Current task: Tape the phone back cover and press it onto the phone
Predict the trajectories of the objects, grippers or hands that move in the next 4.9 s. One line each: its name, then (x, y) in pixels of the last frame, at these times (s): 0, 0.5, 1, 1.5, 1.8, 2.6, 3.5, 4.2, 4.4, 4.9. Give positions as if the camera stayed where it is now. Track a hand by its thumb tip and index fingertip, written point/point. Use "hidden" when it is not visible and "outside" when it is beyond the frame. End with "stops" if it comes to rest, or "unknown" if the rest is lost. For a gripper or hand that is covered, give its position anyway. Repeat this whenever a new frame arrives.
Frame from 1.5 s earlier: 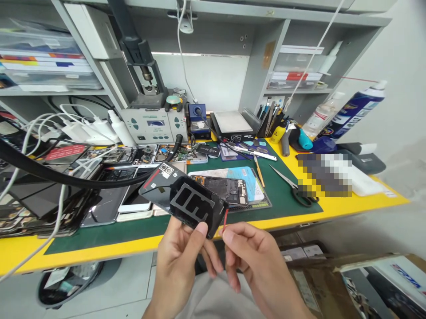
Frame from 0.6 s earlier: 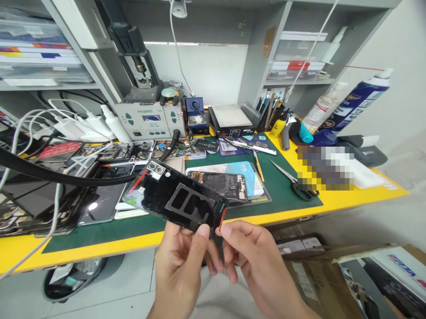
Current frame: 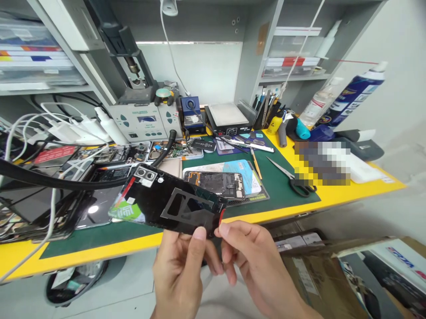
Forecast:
black phone back cover with red tape: (169, 201) (170, 202) (166, 207) (165, 209) (167, 207) (168, 207) (177, 203) (181, 202) (182, 202) (185, 206)
left hand: (205, 227)/(191, 206) (205, 226)/(191, 203) (202, 227)/(196, 209) (199, 230)/(203, 230) (201, 228)/(207, 242) (199, 227)/(203, 242) (197, 221)/(203, 235) (202, 224)/(202, 244) (203, 223)/(200, 245) (200, 226)/(202, 239)
right hand: (220, 224)/(214, 242) (220, 223)/(215, 242) (219, 220)/(217, 245) (220, 220)/(215, 245) (221, 218)/(215, 244) (221, 220)/(212, 244) (220, 228)/(220, 237) (212, 228)/(220, 243) (212, 230)/(221, 247) (206, 246)/(219, 247)

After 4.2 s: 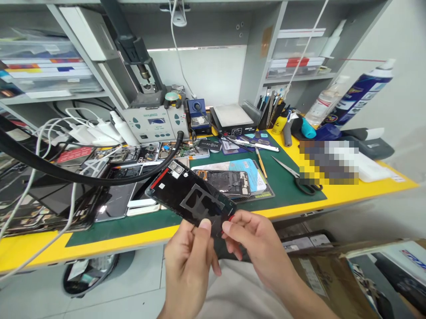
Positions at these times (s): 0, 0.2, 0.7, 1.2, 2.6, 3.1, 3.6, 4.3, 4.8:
black phone back cover with red tape: (191, 197) (192, 196) (194, 200) (198, 202) (216, 243) (215, 247) (209, 233) (213, 244) (220, 228)
left hand: (211, 217)/(211, 235) (212, 215)/(209, 236) (209, 219)/(211, 231) (208, 222)/(211, 221) (203, 221)/(206, 231) (201, 214)/(204, 217) (195, 206)/(212, 193) (211, 229)/(212, 214) (222, 233)/(217, 217)
right hand: (220, 221)/(227, 236) (220, 222)/(228, 239) (215, 236)/(226, 239) (231, 223)/(235, 241) unknown

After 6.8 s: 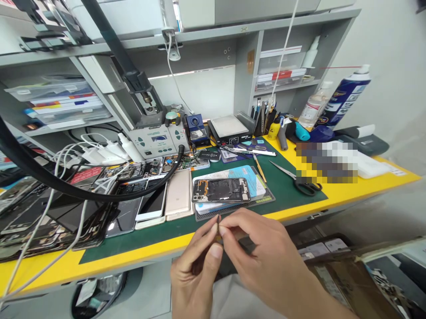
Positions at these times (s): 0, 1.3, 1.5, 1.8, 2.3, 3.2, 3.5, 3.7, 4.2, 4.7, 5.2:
black phone back cover with red tape: (219, 239) (220, 242) (220, 244) (220, 244) (218, 253) (218, 257) (219, 258) (219, 259) (218, 261) (218, 271) (219, 266)
right hand: (228, 228)/(219, 239) (229, 232)/(223, 242) (229, 233)/(221, 243) (228, 232)/(223, 244) (228, 229)/(224, 242) (229, 233)/(224, 244) (229, 233)/(225, 244) (230, 235)/(226, 245) (227, 236)/(224, 245) stops

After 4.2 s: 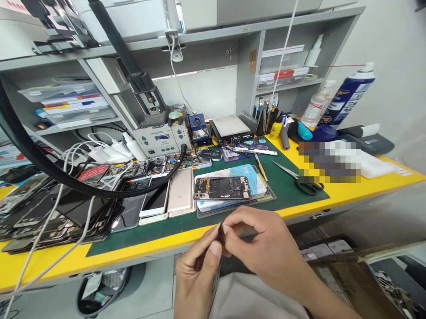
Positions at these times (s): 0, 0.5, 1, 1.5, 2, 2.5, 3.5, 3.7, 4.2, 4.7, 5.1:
black phone back cover with red tape: (218, 255) (218, 265) (220, 260) (219, 268) (224, 281) (215, 278) (167, 225) (168, 227) (175, 223) (176, 221) (179, 224)
left hand: (221, 239)/(219, 227) (220, 240)/(220, 227) (224, 241)/(221, 228) (206, 237)/(220, 225) (211, 235)/(239, 230) (204, 237)/(241, 242) (144, 215)/(186, 216) (148, 218)/(188, 220) (161, 223)/(191, 220) (164, 221)/(190, 219) (166, 225)/(193, 224)
right hand: (227, 232)/(224, 240) (224, 230)/(224, 239) (224, 229)/(223, 239) (223, 240)/(227, 244) (220, 232)/(216, 238) (222, 218)/(224, 224) (195, 271)/(183, 283) (195, 272)/(186, 286) (204, 273)/(199, 292) (202, 272)/(198, 290) (205, 277)/(199, 297)

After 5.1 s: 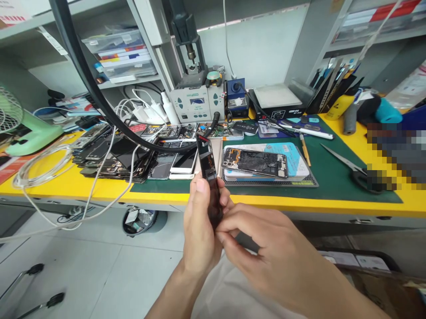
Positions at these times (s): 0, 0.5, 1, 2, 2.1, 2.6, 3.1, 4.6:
black phone back cover with red tape: (210, 180) (210, 182) (211, 183) (211, 187) (211, 187) (205, 185) (186, 187) (189, 231)
left hand: (200, 175)/(222, 185) (200, 176)/(225, 186) (203, 180)/(224, 188) (201, 183)/(224, 190) (201, 183)/(225, 190) (197, 185)/(216, 185) (161, 188)/(209, 178) (233, 210)/(245, 200)
right hand: (228, 233)/(221, 246) (230, 235)/(226, 249) (229, 238)/(225, 251) (229, 238)/(228, 255) (229, 238)/(228, 254) (232, 243)/(222, 255) (234, 268)/(213, 252) (244, 196)/(239, 210)

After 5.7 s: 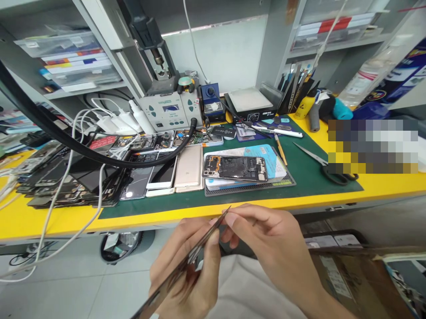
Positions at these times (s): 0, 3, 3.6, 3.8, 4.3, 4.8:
black phone back cover with red tape: (183, 264) (198, 119) (189, 116) stops
black-handled scissors: (327, 167) outside (321, 48) (311, 60) (307, 66) hidden
left hand: (214, 237)/(222, 227) (210, 123)/(215, 129) (200, 118)/(206, 124) (202, 117)/(207, 123) (201, 116)/(208, 124) (203, 116)/(206, 126)
right hand: (225, 212)/(222, 226) outside (314, 50)/(320, 50) (307, 57)/(311, 55) (317, 39)/(314, 52) (280, 133)/(288, 143)

